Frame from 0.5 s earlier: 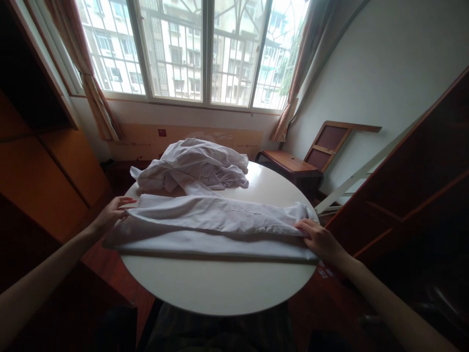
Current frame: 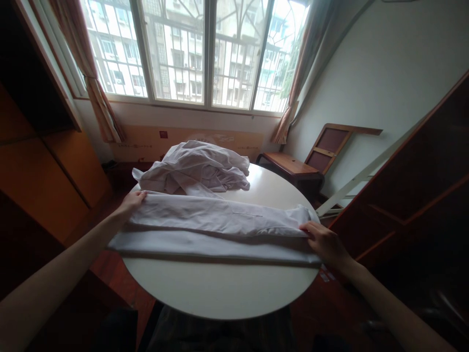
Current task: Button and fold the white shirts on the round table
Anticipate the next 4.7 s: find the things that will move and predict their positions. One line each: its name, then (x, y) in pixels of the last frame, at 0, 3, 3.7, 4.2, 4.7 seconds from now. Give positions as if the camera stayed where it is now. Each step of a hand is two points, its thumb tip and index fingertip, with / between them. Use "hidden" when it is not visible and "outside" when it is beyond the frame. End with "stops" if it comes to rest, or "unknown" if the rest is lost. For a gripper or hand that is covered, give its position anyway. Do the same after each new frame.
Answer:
left hand: (149, 193)/(149, 199) (136, 231)/(151, 221) (148, 199)/(145, 202) (184, 191)/(188, 186) (219, 216)/(219, 206)
right hand: (310, 236)/(299, 232) (297, 226)/(282, 219) unknown

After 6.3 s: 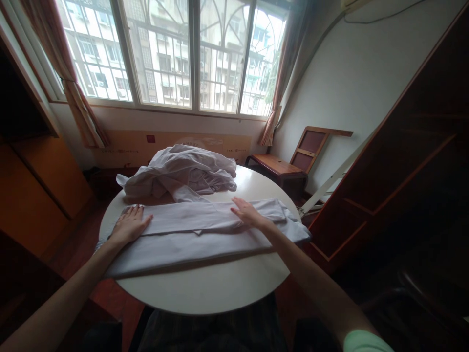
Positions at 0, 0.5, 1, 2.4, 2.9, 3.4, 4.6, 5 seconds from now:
white button-up shirt: (204, 235) (203, 235) (203, 236) (203, 233) (205, 230) (229, 227) (233, 230) (233, 229)
left hand: (149, 217)/(141, 207) (148, 217)/(141, 208) (149, 217)/(140, 208) (123, 227)/(116, 233) unknown
right hand: (231, 210)/(230, 201) (246, 221)/(246, 212) (274, 225)/(271, 214) (257, 218)/(260, 204) (189, 239)/(190, 221) (191, 234)/(190, 223) (228, 215)/(228, 213) (224, 212)/(229, 208)

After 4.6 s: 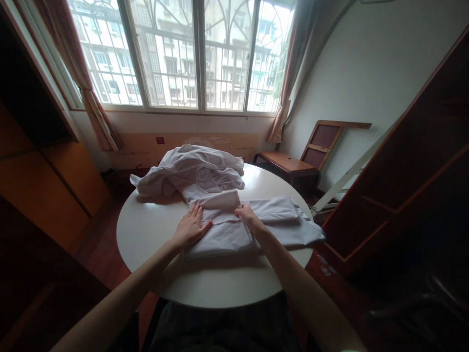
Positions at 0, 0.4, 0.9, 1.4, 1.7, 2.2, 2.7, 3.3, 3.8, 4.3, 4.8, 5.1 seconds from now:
left hand: (211, 221)/(203, 207) (213, 214)/(202, 202) (214, 215)/(213, 205) (222, 209)/(222, 206) (234, 218)/(231, 204) (209, 207)/(207, 200) (203, 204)/(205, 199) (198, 204)/(204, 200) (198, 204)/(204, 201) (199, 204)/(204, 201) (200, 204)/(204, 201) (210, 208)/(204, 203)
right hand: (237, 213)/(237, 210) (233, 210)/(238, 206) (237, 210)/(240, 200) (241, 207)/(240, 209) (236, 200)/(235, 199) (213, 210)/(217, 201) (244, 199)/(241, 201) (238, 215)/(244, 219) (238, 215)/(242, 219) (237, 215)/(243, 219) (239, 218)/(244, 221) (238, 220)/(244, 221)

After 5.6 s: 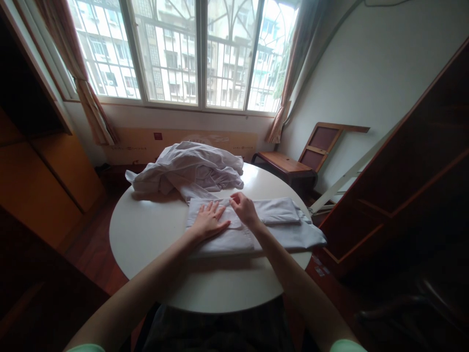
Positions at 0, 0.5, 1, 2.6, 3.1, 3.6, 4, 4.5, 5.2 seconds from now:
white button-up shirt: (244, 227) (245, 228) (246, 227) (245, 227) (248, 219) (221, 223) (219, 225) (224, 235) (231, 238)
left hand: (230, 222)/(225, 208) (219, 215)/(219, 206) (204, 208)/(200, 200) (245, 250)/(237, 225) (258, 249)/(252, 225) (260, 264)/(255, 253) (249, 270)/(253, 259) (225, 275)/(237, 285) (202, 242)/(197, 253)
right hand: (229, 202)/(229, 200) (219, 210)/(223, 203) (222, 211)/(227, 202) unknown

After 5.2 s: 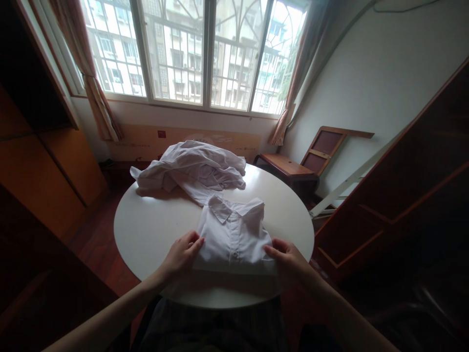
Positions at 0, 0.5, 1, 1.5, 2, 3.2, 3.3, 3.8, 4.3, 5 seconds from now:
left hand: (204, 239)/(199, 249) (209, 235)/(203, 231) (203, 251)/(201, 240) (203, 252)/(199, 258) (205, 246)/(201, 251) (211, 207)/(210, 203) (213, 204)/(213, 204) (212, 202)/(211, 204) (208, 197)/(210, 197) (209, 202)/(210, 203)
right hand: (265, 247)/(265, 252) (263, 238)/(262, 243) (266, 252)/(263, 254) (267, 257)/(264, 261) (263, 249)/(269, 256) (256, 210)/(255, 210) (254, 209)/(253, 208) (262, 206)/(260, 203) (255, 201)/(256, 202) (260, 199)/(257, 205)

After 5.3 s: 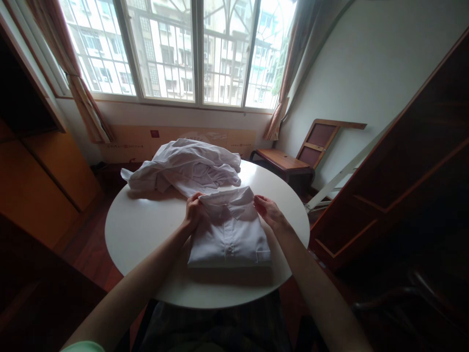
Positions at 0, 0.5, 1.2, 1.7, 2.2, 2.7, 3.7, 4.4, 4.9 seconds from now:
left hand: (203, 201)/(206, 201) (203, 202)/(207, 201) (203, 201)/(207, 201) (203, 201)/(207, 201) (203, 201)/(205, 203) (203, 202)/(205, 203) (203, 202)/(204, 204) (205, 189)/(204, 197) (206, 192)/(206, 197)
right hand: (255, 197)/(255, 198) (255, 198)/(255, 198) (259, 194)/(256, 197) (257, 194)/(256, 198) (256, 194)/(252, 196) (255, 200)/(251, 190) (258, 196)/(254, 190) (247, 186)/(249, 190) (247, 194)/(243, 200)

